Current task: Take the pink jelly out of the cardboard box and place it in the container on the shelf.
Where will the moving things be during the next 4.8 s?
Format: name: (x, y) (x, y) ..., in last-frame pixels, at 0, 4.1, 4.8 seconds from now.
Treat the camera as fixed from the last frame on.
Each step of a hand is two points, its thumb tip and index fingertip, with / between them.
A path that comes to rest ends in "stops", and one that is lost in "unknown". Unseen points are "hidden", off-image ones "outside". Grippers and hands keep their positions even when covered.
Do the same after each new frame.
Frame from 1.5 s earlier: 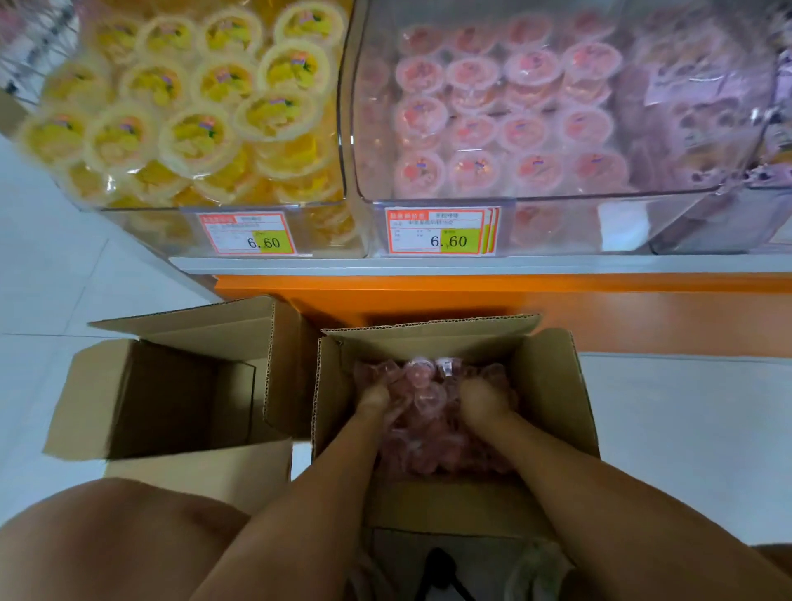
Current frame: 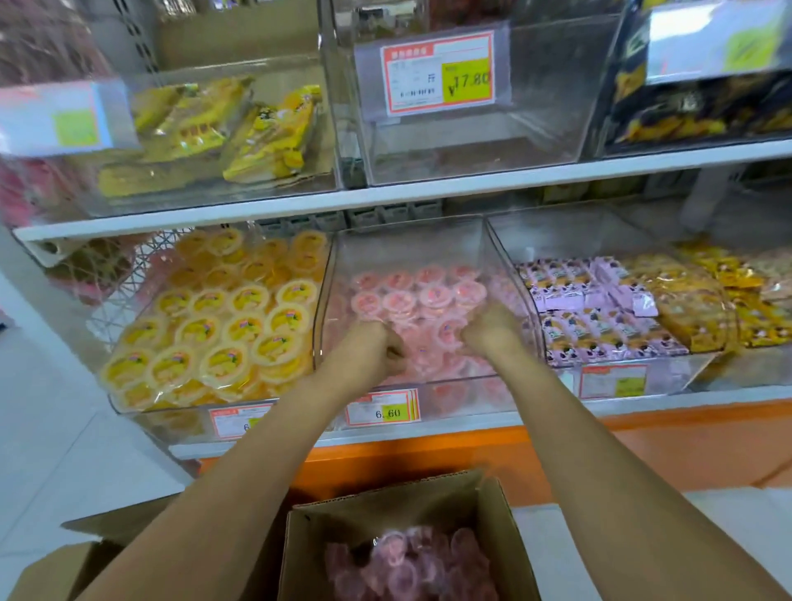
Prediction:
pink jelly cup: hidden (413, 471) (394, 312)
pink jelly cup: hidden (455, 453) (482, 311)
left hand: (396, 361)/(398, 358) (412, 529)/(427, 489) (400, 344)/(400, 356)
right hand: (463, 329)/(465, 327) (470, 456)/(437, 433) (480, 325)/(485, 317)

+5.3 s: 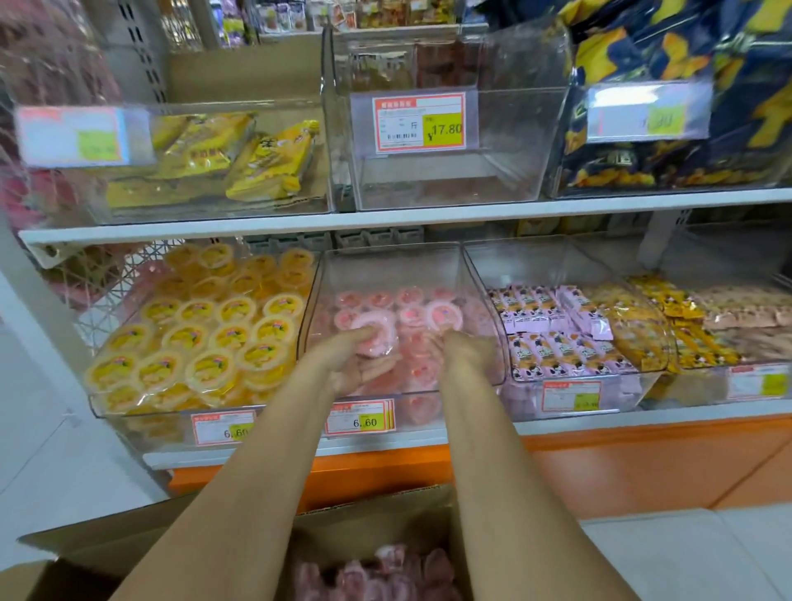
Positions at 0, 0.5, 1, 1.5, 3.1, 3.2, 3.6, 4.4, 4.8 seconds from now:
pink jelly cup: (375, 332) (373, 351) (374, 349) (362, 352) (345, 368) stops
pink jelly cup: (443, 317) (454, 340) stops
pink jelly cup: hidden hidden hidden hidden hidden hidden hidden (405, 503) (400, 396)
pink jelly cup: hidden hidden hidden hidden hidden hidden hidden (446, 465) (454, 382)
left hand: (383, 336)/(386, 336) (376, 365)/(376, 368) (376, 365)/(375, 368) (356, 360)/(356, 354) unknown
right hand: (440, 333)/(444, 334) (444, 348)/(441, 349) (424, 331)/(445, 340) (381, 366)/(382, 367) unknown

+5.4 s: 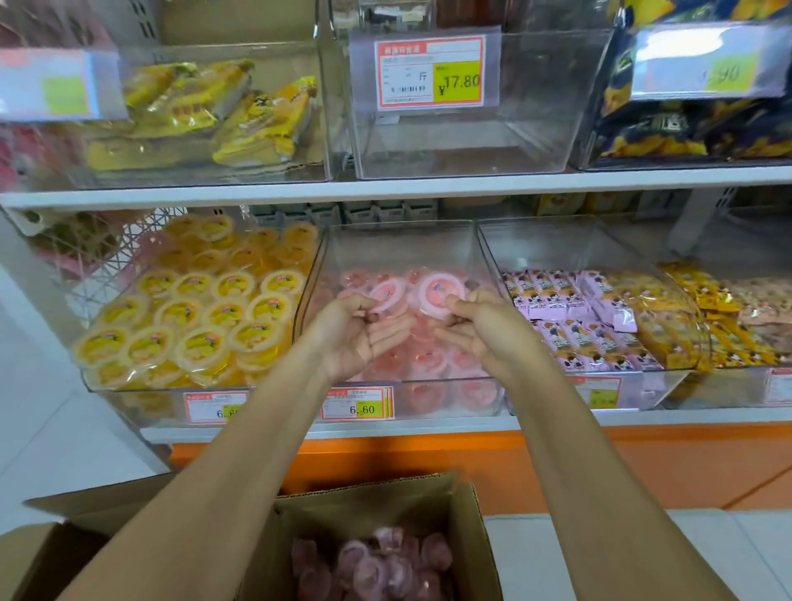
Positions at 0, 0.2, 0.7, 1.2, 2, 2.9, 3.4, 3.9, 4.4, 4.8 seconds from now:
pink jelly cup: (386, 296) (399, 295) (396, 354) (387, 358) (402, 353) (395, 350) (387, 349) stops
pink jelly cup: (438, 294) (440, 278) (447, 345) (436, 353) (434, 352) (426, 352) stops
left hand: (382, 309)/(379, 308) (397, 309)/(399, 318) (388, 348)/(401, 350) (394, 361)/(371, 373) (395, 376)/(397, 365) (381, 360)/(411, 335) (380, 457)/(358, 458) (357, 592)/(348, 591) (364, 581)/(366, 580) (362, 578)/(365, 588)
right hand: (442, 302)/(453, 306) (442, 293)/(448, 299) (458, 334)/(453, 343) (440, 358)/(455, 345) (423, 369)/(450, 348) (415, 365)/(439, 336) (422, 426)/(434, 420) outside/(413, 572) (414, 587)/(418, 570) (399, 558)/(402, 541)

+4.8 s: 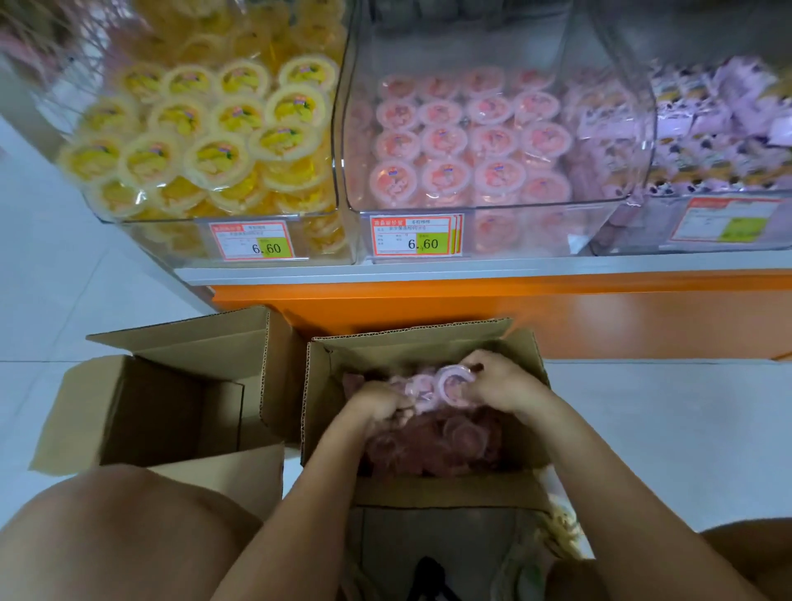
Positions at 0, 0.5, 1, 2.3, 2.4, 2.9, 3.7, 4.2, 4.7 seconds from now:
pink jelly cup: (421, 390) (450, 276) (451, 117) (443, 155) (441, 155) (446, 157) (444, 127) (397, 196) (397, 203)
pink jelly cup: (455, 385) (522, 259) (561, 94) hidden hidden hidden (549, 150) stops
yellow jelly cup: (286, 140) (286, 140) (286, 140) (286, 140) (286, 140) (286, 140) (286, 140) (286, 140) (309, 127)
left hand: (412, 406)/(417, 413) (439, 266)/(446, 262) (458, 115)/(455, 95) (441, 150)/(425, 147) (440, 150)/(427, 148) (442, 153)/(429, 144) (444, 106)/(422, 107) (377, 225)/(375, 215) (360, 159)/(352, 163)
right hand: (451, 392)/(452, 378) (527, 266)/(508, 248) (555, 84)/(559, 90) (531, 206)/(551, 172) (533, 200)/(562, 166) (548, 190)/(548, 181) (457, 123)/(464, 112) (418, 196)/(429, 188) (414, 213)/(423, 185)

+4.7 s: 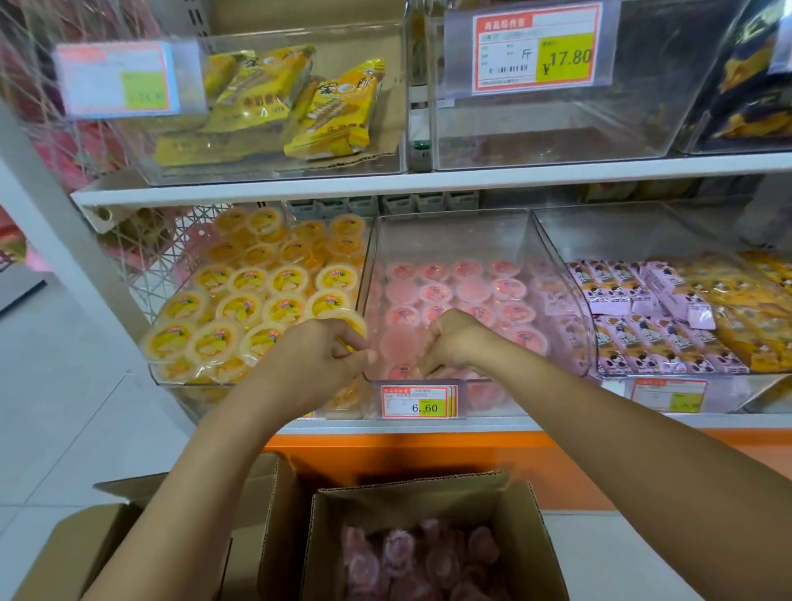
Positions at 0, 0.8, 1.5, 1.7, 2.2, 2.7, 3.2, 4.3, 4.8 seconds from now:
yellow jelly cup: (340, 326) (323, 337) stops
pink jelly cup: hidden hidden hidden hidden hidden hidden hidden (338, 563) (303, 538)
pink jelly cup: hidden hidden hidden hidden hidden hidden hidden (389, 531) (355, 511)
left hand: (376, 349)/(369, 348) (311, 365)/(294, 383) (310, 334)/(325, 360) (311, 331)/(328, 366) (413, 542)/(403, 530) (393, 541)/(404, 542) (408, 546)/(408, 535) (350, 589)/(339, 543) (304, 560)/(309, 519)
right hand: (416, 378)/(423, 356) (354, 326)/(350, 326) (327, 317)/(339, 310) (341, 313)/(362, 306) (450, 585)/(444, 520) (426, 539)/(435, 539) (418, 536)/(429, 541) (376, 511)/(372, 514) (347, 511)/(346, 511)

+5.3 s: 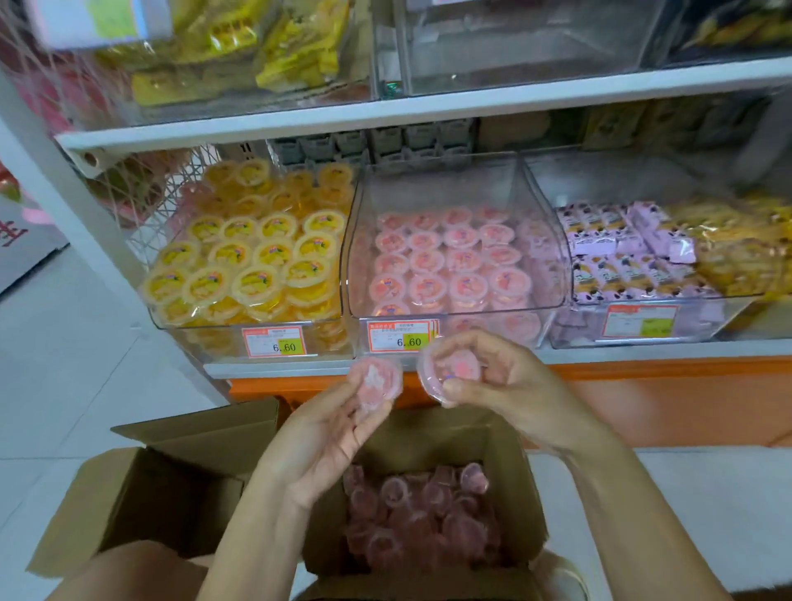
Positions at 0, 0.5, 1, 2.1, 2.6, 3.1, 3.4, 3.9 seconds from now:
pink jelly cup: (376, 382) (421, 322) (388, 277) (386, 285) (452, 274) (464, 264) (481, 292) (476, 311)
pink jelly cup: (449, 371) (484, 316) (480, 280) hidden hidden hidden hidden hidden
left hand: (369, 383)/(386, 365) (407, 287)/(439, 312) (385, 254)/(393, 263) (395, 279)/(392, 270) (436, 287)/(431, 251) (466, 258)/(452, 256) (438, 278)/(438, 283) (428, 298)/(408, 317)
right hand: (435, 389)/(431, 358) (476, 301)/(492, 291) (471, 271)/(485, 264) (446, 296)/(461, 300) (466, 259)/(455, 247) (479, 238)/(477, 219) (479, 259)/(466, 252) (470, 288)/(457, 285)

